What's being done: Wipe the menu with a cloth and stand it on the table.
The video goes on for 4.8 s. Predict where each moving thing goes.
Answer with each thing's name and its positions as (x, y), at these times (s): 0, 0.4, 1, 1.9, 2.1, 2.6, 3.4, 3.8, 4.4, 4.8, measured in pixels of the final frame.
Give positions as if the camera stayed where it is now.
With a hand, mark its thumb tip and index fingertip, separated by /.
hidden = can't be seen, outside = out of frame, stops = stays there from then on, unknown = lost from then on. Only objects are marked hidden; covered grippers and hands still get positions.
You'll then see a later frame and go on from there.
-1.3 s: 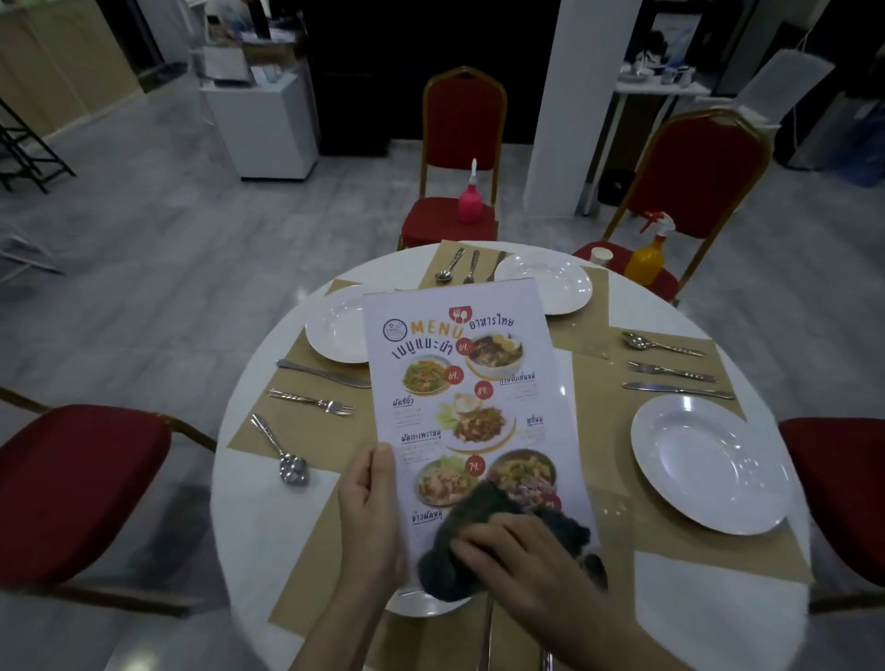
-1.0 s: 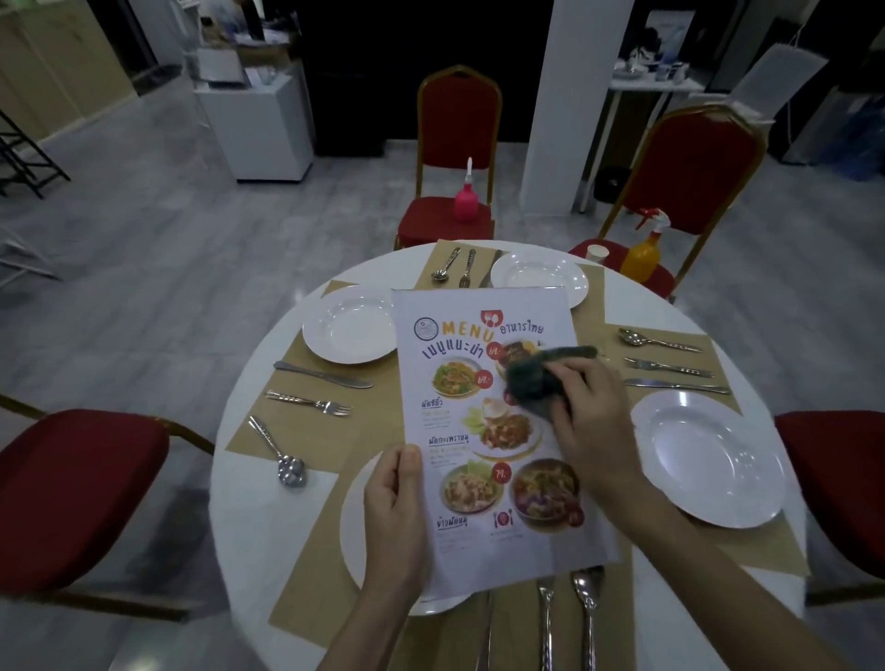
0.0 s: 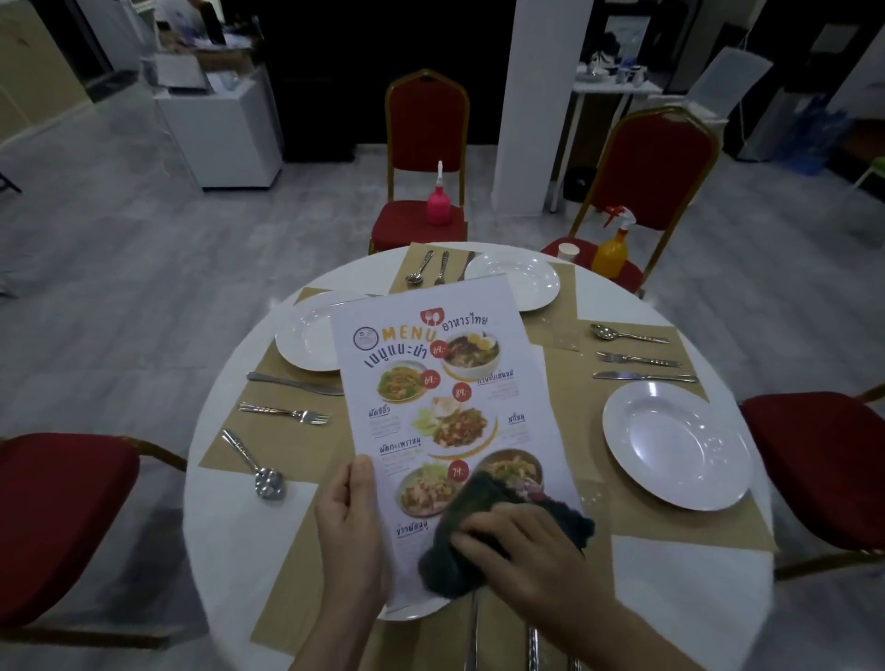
Thai menu in acrylic stand: (454, 432) (486, 445) (498, 481) (492, 430) (494, 452) (472, 423) (476, 453) (448, 436) (447, 383) (470, 364)
dark green cloth: (495, 531) (506, 325) (539, 362) (493, 424) (460, 453) (494, 431) (461, 497) (555, 454) (548, 505) (562, 525)
left hand: (367, 455)/(387, 474) (401, 460)/(420, 490) (418, 488)/(439, 503) (411, 439)/(424, 468) (413, 460)/(429, 463) (399, 442)/(417, 466) (395, 463)/(412, 485) (362, 449)/(382, 463) (363, 401)/(386, 412) (398, 377)/(413, 392)
right hand: (471, 552)/(459, 533) (518, 338)/(512, 315) (550, 375)/(547, 350) (502, 432)/(495, 412) (444, 465)/(436, 445) (502, 446)/(500, 418) (460, 519)/(444, 487) (558, 462)/(556, 437) (546, 526)/(536, 498) (557, 407)/(539, 410)

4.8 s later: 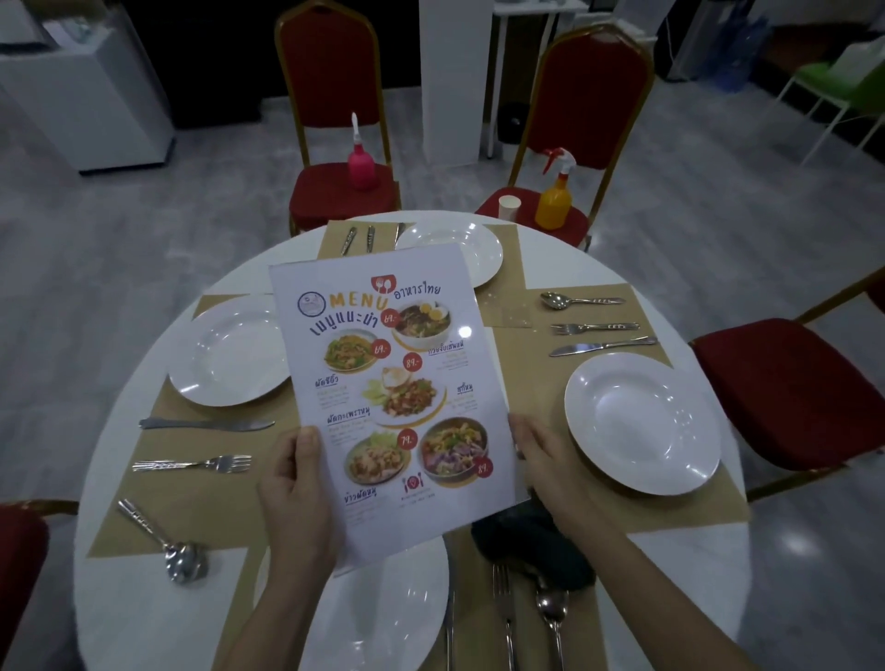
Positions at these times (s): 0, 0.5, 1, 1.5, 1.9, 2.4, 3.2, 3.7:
Thai menu in acrylic stand: (397, 398) (431, 304) (434, 314) (433, 323) stops
dark green cloth: (532, 542) (532, 542) (532, 542) (532, 542) (541, 545) (549, 515) (366, 549) (164, 666)
left hand: (307, 429)/(330, 444) (366, 333)/(369, 341) (373, 337)/(378, 340) (366, 400)/(362, 388) (511, 540)/(525, 498) (524, 510)/(533, 498) (331, 568)/(339, 544) outside
right hand: (513, 420)/(492, 425) (495, 343)/(501, 328) (491, 352)/(496, 344) (510, 398)/(521, 374) (548, 554)/(551, 523) (557, 540)/(559, 506) (379, 567)/(373, 531) outside/(159, 634)

